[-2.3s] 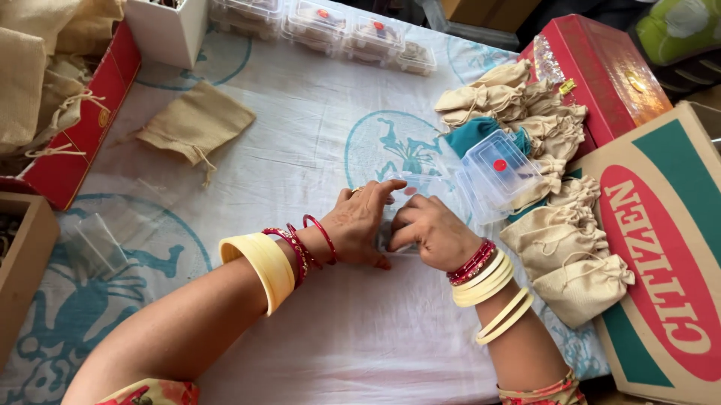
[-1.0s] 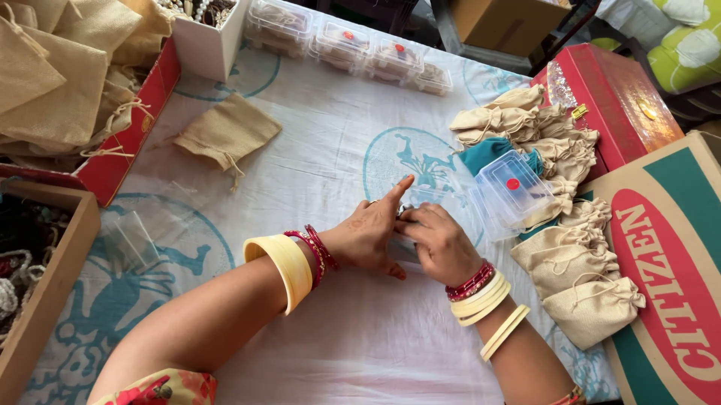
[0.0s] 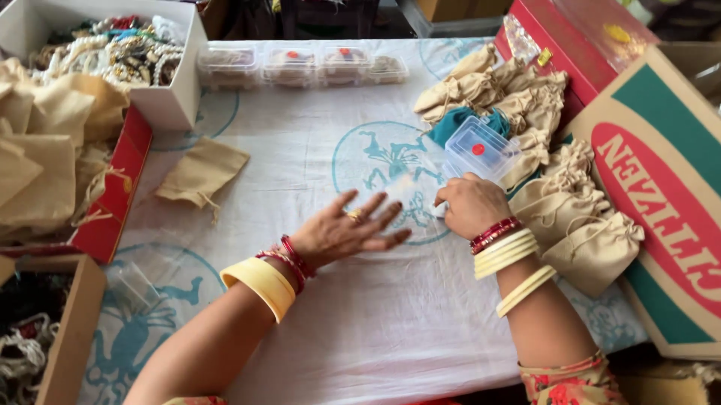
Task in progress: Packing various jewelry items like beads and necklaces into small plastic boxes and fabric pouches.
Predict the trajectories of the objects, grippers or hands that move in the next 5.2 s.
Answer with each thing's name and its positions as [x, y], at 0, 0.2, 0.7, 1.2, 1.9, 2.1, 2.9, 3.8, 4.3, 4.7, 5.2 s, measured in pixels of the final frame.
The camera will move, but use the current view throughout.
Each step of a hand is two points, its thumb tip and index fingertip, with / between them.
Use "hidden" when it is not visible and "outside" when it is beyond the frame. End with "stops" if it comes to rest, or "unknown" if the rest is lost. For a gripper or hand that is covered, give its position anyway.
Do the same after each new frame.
clear plastic box with red sticker: [389, 208] [398, 192] [399, 214] [388, 209] [380, 211] [380, 211] [380, 211] [386, 220] [382, 228] [382, 227] [378, 222]
white wiping cloth: [440, 209] [439, 202] [455, 226] [455, 226] [455, 226] [455, 226] [455, 226] [455, 226] [455, 226] [455, 226] [449, 213]
filled cream drawstring pouch: [546, 210] [546, 210] [546, 210] [546, 210] [539, 220] [496, 226] [404, 191] [389, 211] [382, 226] [381, 233] [384, 234]
left hand: [358, 223]/[405, 223] [365, 214]/[404, 211] [378, 240]/[368, 170] [370, 244]/[372, 192] [359, 208]/[357, 195] [362, 212]/[361, 199] [372, 207]/[365, 190] [373, 225]/[364, 227] [370, 233]/[374, 203] [373, 230]/[370, 221] [370, 214]/[336, 160]
right hand: [452, 206]/[439, 206] [450, 205]/[436, 196] [417, 228]/[404, 191] [459, 172]/[459, 147] [561, 222]/[576, 197] [531, 209]/[534, 194] [411, 201]/[431, 161] [401, 221]/[404, 195] [391, 234]/[389, 202] [397, 228]/[391, 221] [414, 210]/[419, 203]

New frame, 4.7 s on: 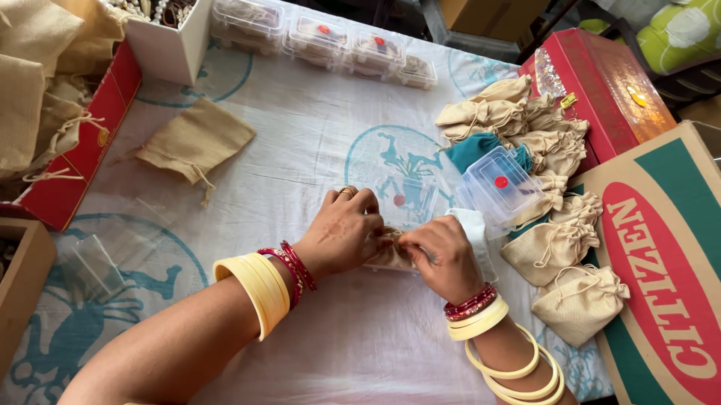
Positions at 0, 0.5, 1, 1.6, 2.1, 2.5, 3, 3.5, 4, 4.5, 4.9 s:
clear plastic box with red sticker: [393, 243] [394, 239] [393, 239] [388, 238] [390, 247] [392, 247] [393, 248] [447, 131] [434, 65] [428, 63] [401, 50]
white wiping cloth: [472, 233] [464, 229] [457, 226] [455, 229] [466, 240] stops
filled cream drawstring pouch: [390, 249] [392, 249] [392, 249] [392, 249] [389, 250] [389, 251] [392, 251] [448, 134] [436, 69] [431, 68] hidden
left hand: [382, 244]/[378, 233] [384, 228]/[358, 162] [376, 221]/[366, 170] [378, 214]/[366, 171] [377, 267]/[368, 238] [372, 276]/[365, 242] [369, 194]/[360, 181] [373, 199]/[364, 183] [375, 200]/[367, 184] [376, 201]/[370, 192] [382, 200]/[376, 190]
right hand: [408, 246]/[405, 238] [427, 230]/[434, 224] [434, 253]/[429, 236] [450, 217]/[464, 194] [412, 280]/[423, 265] [410, 280]/[418, 260] [403, 286]/[406, 235] [469, 156]/[469, 103] [450, 88]/[448, 47] [448, 82]/[439, 53] [421, 51]/[409, 32]

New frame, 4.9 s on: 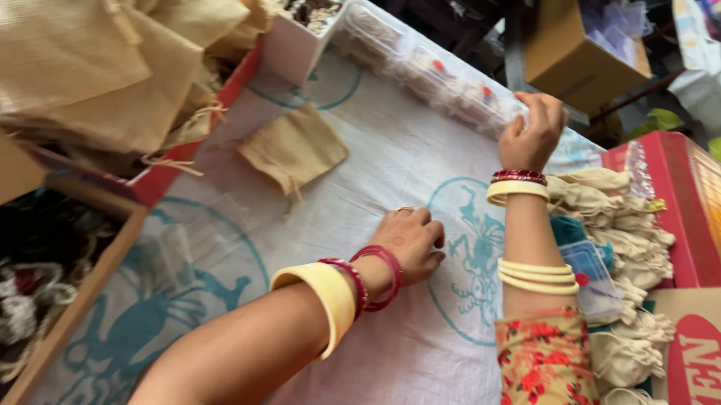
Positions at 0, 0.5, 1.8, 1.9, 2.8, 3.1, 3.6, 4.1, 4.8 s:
clear plastic box with red sticker: [509, 115] [539, 138] stops
clear plastic box with red sticker: [585, 278] [585, 278] [585, 278] [585, 278] [585, 278] [585, 278] [577, 294] [528, 307] [497, 342]
white wiping cloth: [518, 329] [518, 329] [518, 329] [518, 329] [518, 329] [518, 329] [518, 329] [518, 329] [482, 328]
flat empty burlap pouch: [294, 149] [292, 164] hidden hidden hidden hidden hidden hidden hidden
bunch of empty burlap pouches: [17, 171] [17, 171] outside outside outside hidden hidden hidden hidden
left hand: [440, 256]/[436, 243] [441, 256]/[452, 226] [385, 235]/[385, 215] [362, 239]/[364, 220] [433, 257]/[436, 238] [412, 254]/[417, 243] [399, 260]/[400, 246] [418, 239]/[415, 204] [423, 322]/[452, 319]
right hand: [521, 119]/[518, 98] [345, 172]/[349, 159] outside [33, 34]/outside [359, 251]/[339, 186] [517, 284]/[533, 261] [538, 306]/[582, 279] [478, 306]/[540, 263] [479, 330]/[480, 306]

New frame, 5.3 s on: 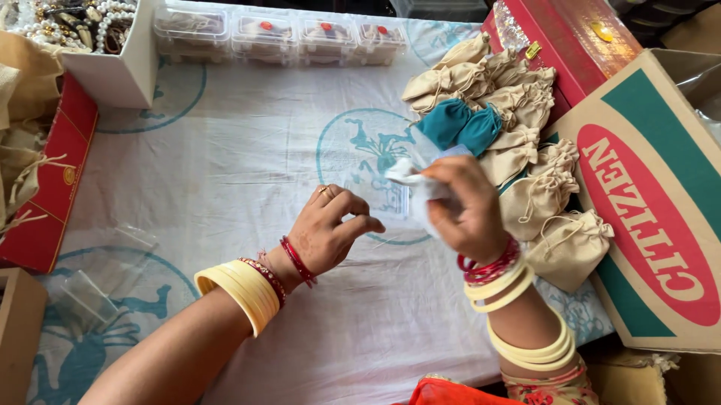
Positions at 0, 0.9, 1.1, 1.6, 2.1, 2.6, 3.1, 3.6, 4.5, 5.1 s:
clear plastic box with red sticker: [377, 202] [380, 219] [379, 235] [320, 255] [340, 249] [360, 246] [357, 244] [344, 237] [358, 243] [350, 257]
white wiping cloth: [417, 188] [386, 221] [357, 200] hidden hidden hidden hidden hidden hidden hidden
left hand: [353, 223]/[380, 224] [360, 218]/[357, 176] [364, 215]/[336, 155] [315, 185]/[357, 165] [321, 190]/[356, 163] [340, 196]/[373, 184] [345, 191]/[383, 190] [333, 182]/[376, 180] [343, 206]/[354, 172] [356, 250]/[377, 197]
right hand: [438, 197]/[429, 174] [372, 218]/[365, 186] [386, 222]/[381, 189] [361, 258]/[361, 242] [365, 243]/[359, 233] [356, 249]/[348, 233] [366, 234]/[373, 221] [353, 256]/[351, 248] [355, 258]/[352, 229] [366, 259]/[361, 240]

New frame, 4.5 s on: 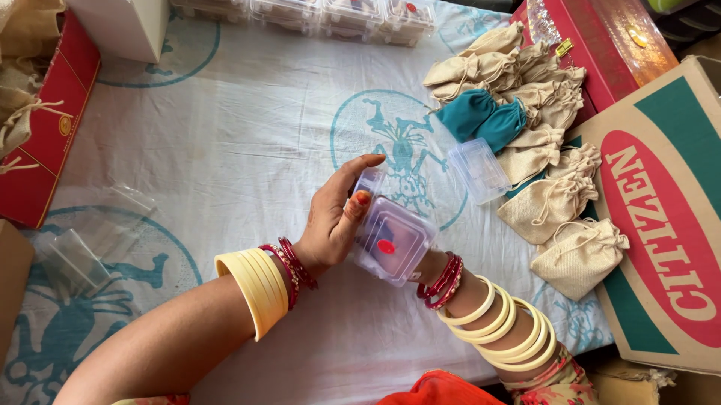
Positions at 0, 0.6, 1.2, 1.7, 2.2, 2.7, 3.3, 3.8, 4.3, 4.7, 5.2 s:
clear plastic box with red sticker: [389, 234] [384, 246] [367, 228] [374, 210] [373, 219] [368, 214] [354, 228] [352, 215] [343, 213] [358, 218] [379, 241]
white wiping cloth: hidden hidden [458, 266] [395, 301] [411, 260] [402, 208] [369, 202] [347, 234] [341, 242] [363, 222] [393, 231]
left hand: [362, 193]/[373, 158] [376, 241]/[399, 187] [376, 208]/[389, 159] [362, 172]/[393, 141] [353, 169]/[387, 154] [349, 158]/[387, 143] [398, 208]/[409, 171] [385, 198]/[399, 171] [369, 188]/[381, 156] [393, 220]/[409, 172] [391, 198]/[412, 186]
right hand: [363, 247]/[363, 218] [377, 250]/[374, 230] [458, 221]/[451, 218] [399, 270]/[375, 247] [432, 246]/[443, 221] [416, 220]/[430, 204] [359, 236]/[359, 220] [345, 263]/[339, 255] [348, 263]/[342, 255] [370, 237]/[370, 222] [393, 224]/[404, 213]

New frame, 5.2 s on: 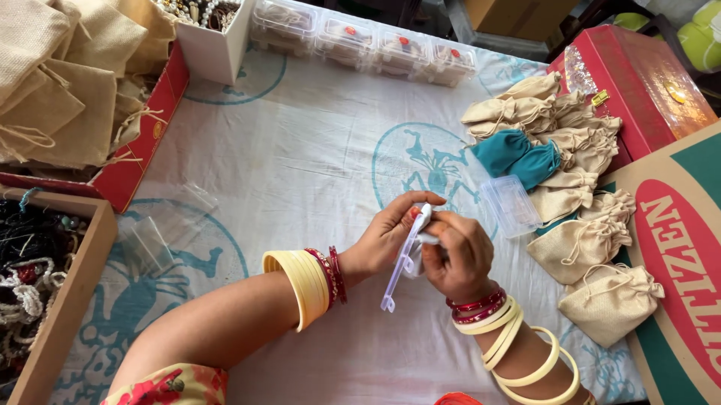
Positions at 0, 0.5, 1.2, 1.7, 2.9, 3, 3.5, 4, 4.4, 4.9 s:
clear plastic box with red sticker: [406, 250] [379, 217] [382, 212] [404, 205] [396, 228] [401, 228] [394, 234] [405, 228] [412, 222] [415, 205]
white wiping cloth: [419, 239] [378, 259] [390, 271] [391, 234] [414, 193] [430, 184] [399, 221] [449, 197] [440, 207] [447, 188]
left hand: [419, 211]/[439, 203] [374, 174]/[397, 163] [374, 168]/[392, 161] [382, 175]/[381, 155] [382, 185]/[417, 187] [394, 193]/[416, 191] [384, 184]/[414, 200] [424, 227]/[430, 206] [412, 246]/[428, 219] [405, 232]/[404, 173]
right hand: [420, 233]/[431, 223] [385, 268]/[379, 255] [404, 273]/[407, 266] [402, 252]/[389, 244] [418, 218]/[418, 196] [434, 208]/[436, 186] [402, 237]/[401, 227] [451, 191]/[456, 180] [443, 209]/[439, 198] [448, 193]/[451, 180]

